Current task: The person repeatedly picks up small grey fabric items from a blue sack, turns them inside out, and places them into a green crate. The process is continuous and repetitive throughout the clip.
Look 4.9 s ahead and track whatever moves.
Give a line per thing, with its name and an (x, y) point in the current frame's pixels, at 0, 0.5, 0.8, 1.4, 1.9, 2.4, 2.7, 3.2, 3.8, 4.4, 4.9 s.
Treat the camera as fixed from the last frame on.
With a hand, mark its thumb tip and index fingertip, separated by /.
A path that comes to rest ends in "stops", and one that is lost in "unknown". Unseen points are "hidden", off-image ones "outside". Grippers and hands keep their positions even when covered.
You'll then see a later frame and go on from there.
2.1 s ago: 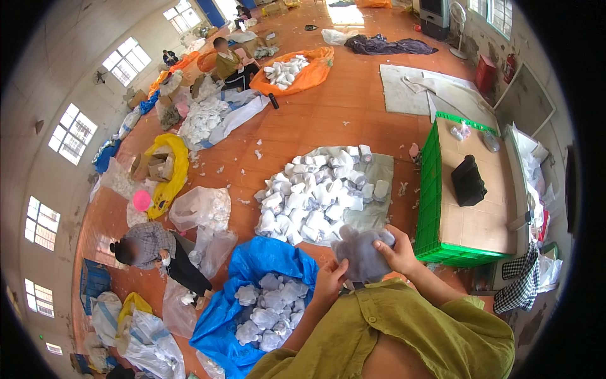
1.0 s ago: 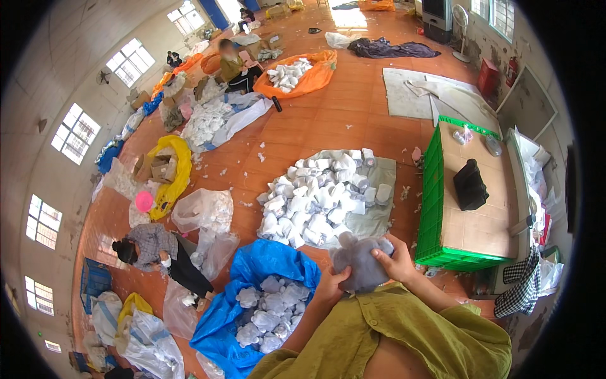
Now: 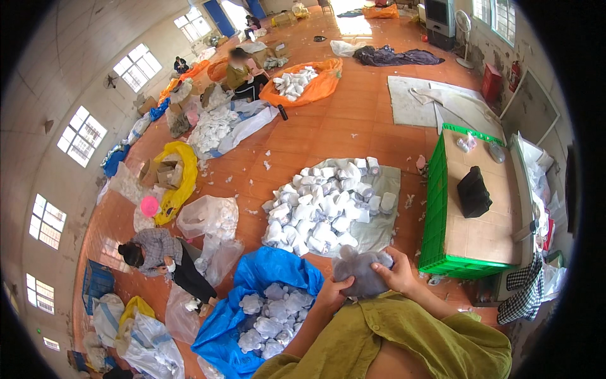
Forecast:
grey plush toy cover: (361, 272) (361, 272) (363, 271) (364, 270) (367, 271) (362, 273) (363, 270) (370, 263) (359, 275) (342, 288) (341, 284)
left hand: (352, 276)/(355, 267) (355, 275)/(355, 265) (351, 273)/(356, 268) (348, 276)/(356, 271) (353, 276)/(360, 270) (352, 277)/(355, 267) (351, 274)/(354, 263) (336, 276)/(340, 266) (332, 272)/(336, 269) (329, 272)/(324, 268) (302, 270)/(307, 267)
right hand: (373, 266)/(378, 261) (372, 265)/(378, 260) (376, 262)/(381, 258) (377, 259)/(381, 256) (381, 260)/(386, 259) (376, 264)/(383, 262) (380, 256)/(384, 256) (396, 239)/(395, 237) (382, 255)/(382, 255) (354, 260)/(349, 253) (343, 283)/(345, 277)

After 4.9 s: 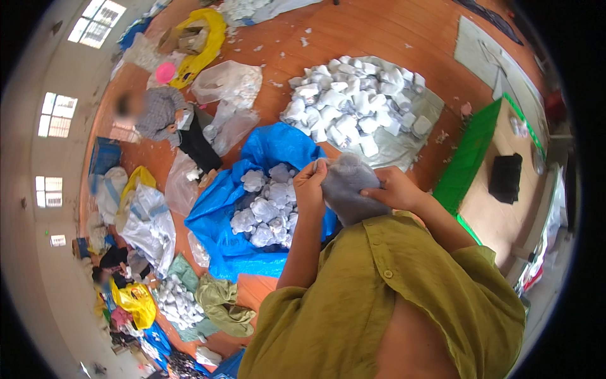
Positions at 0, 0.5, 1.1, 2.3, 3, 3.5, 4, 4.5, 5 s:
grey plush toy cover: (351, 189) (343, 185) (279, 210) stops
grey plush toy cover: (368, 145) (368, 145) (368, 145) (334, 143) (357, 165) (383, 165) (377, 177) (367, 202) (391, 192)
left hand: (323, 162)/(330, 160) (331, 198)/(326, 193) (329, 251)/(329, 254) (325, 151)/(325, 150) (341, 179)/(341, 176) (375, 177)/(371, 162) (372, 193)/(377, 171) (366, 196)/(378, 171) (369, 204)/(393, 176)
right hand: (365, 195)/(368, 189) (367, 169)/(368, 170) (394, 201)/(394, 200) (367, 233)/(376, 233) (367, 156)/(375, 150) (382, 156)/(386, 155) (374, 149)/(376, 163) (357, 151)/(350, 161) (361, 179)/(346, 185)

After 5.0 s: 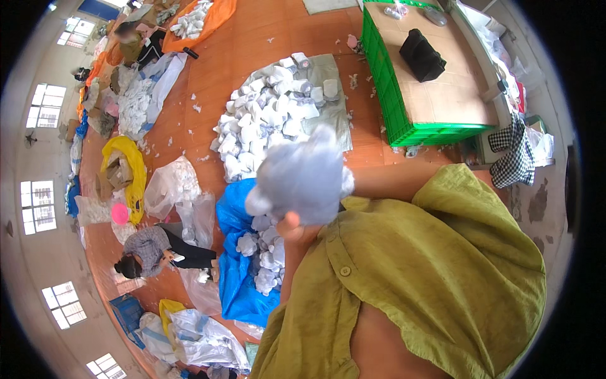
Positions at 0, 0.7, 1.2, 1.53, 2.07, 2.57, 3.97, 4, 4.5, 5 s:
grey plush toy cover: (301, 180) (306, 159) (307, 163) (308, 155) (307, 165) (312, 172) (324, 176) (324, 177) (330, 166) (302, 183)
left hand: (288, 207)/(293, 167) (282, 189)/(294, 170) (296, 181)/(297, 163) (298, 176)/(299, 160) (313, 174)/(308, 172) (314, 180)/(311, 175) (324, 184)/(320, 179) (324, 184)/(319, 179) (306, 182)/(303, 186) (294, 184)/(290, 179)
right hand: (277, 191)/(278, 202) (295, 101)/(301, 111) (299, 110)/(305, 121) (306, 142)/(305, 141) (318, 140)/(319, 132) (307, 151)/(325, 150) (314, 151)/(334, 148) (314, 150)/(334, 148) (319, 138)/(335, 135) (304, 144)/(301, 137)

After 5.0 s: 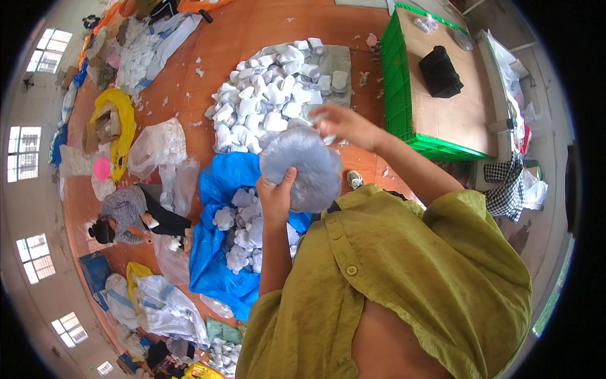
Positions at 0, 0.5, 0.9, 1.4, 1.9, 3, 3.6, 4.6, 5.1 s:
grey plush toy cover: (301, 168) (283, 179) (280, 186) (279, 192) (253, 189) (298, 206) (249, 231) hidden hidden
grey plush toy cover: hidden hidden hidden (241, 150) (241, 150) (241, 150) (241, 150) (244, 135) (246, 140)
left hand: (295, 167)/(290, 161) (253, 183)/(262, 176) (249, 197)/(257, 188) (254, 204)/(262, 192) (236, 210)/(238, 202) (272, 224)/(272, 223) (299, 244)/(301, 244) (259, 145)/(247, 147) (249, 150)/(250, 149)
right hand: (317, 128)/(312, 120) (297, 165)/(299, 170) (291, 168)/(292, 168) (279, 180)/(281, 179) (268, 190)/(272, 191) (298, 157)/(304, 164) (333, 190)/(338, 186) (349, 211)/(359, 206) (350, 212)/(360, 207)

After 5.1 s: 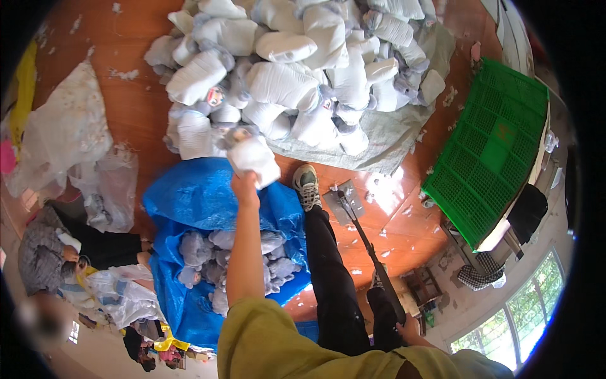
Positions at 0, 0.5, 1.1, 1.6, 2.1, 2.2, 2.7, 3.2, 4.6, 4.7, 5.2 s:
grey plush toy cover: (251, 158) (382, 295) (451, 356) (437, 372) outside outside outside outside (431, 362) (430, 361) (441, 349)
left hand: (252, 173)/(248, 162) (359, 301)/(367, 288) (447, 373)/(449, 369) outside outside outside outside outside outside outside outside
right hand: (396, 326)/(405, 320) (403, 303)/(413, 275) (462, 372)/(463, 355) outside outside outside outside outside outside outside outside/(463, 378)

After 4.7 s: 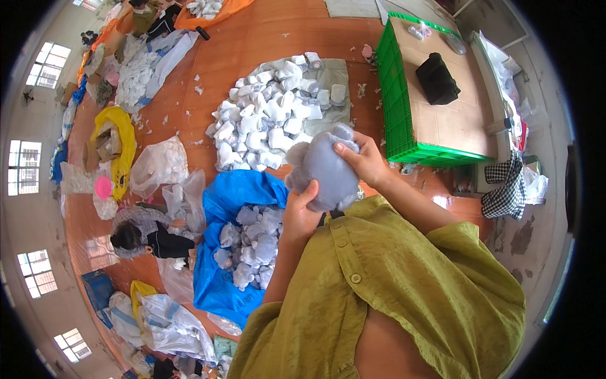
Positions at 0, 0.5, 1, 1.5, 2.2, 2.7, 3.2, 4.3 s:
grey plush toy cover: (325, 171) (344, 164) (336, 168) (342, 167) (340, 172) (269, 240) stops
left hand: (313, 178)/(318, 164) (317, 174)/(321, 166) (305, 185)/(307, 180) (302, 189)/(306, 181) (298, 192)/(307, 180) (271, 294)/(275, 289) (301, 253)/(303, 251) (269, 168)/(264, 161)
right hand: (334, 147)/(330, 139) (349, 148)/(348, 140) (330, 163)/(334, 153) (324, 166)/(323, 156) (323, 155)/(325, 151) (342, 170)/(347, 169) (339, 176)/(343, 179) (345, 214)/(356, 209)

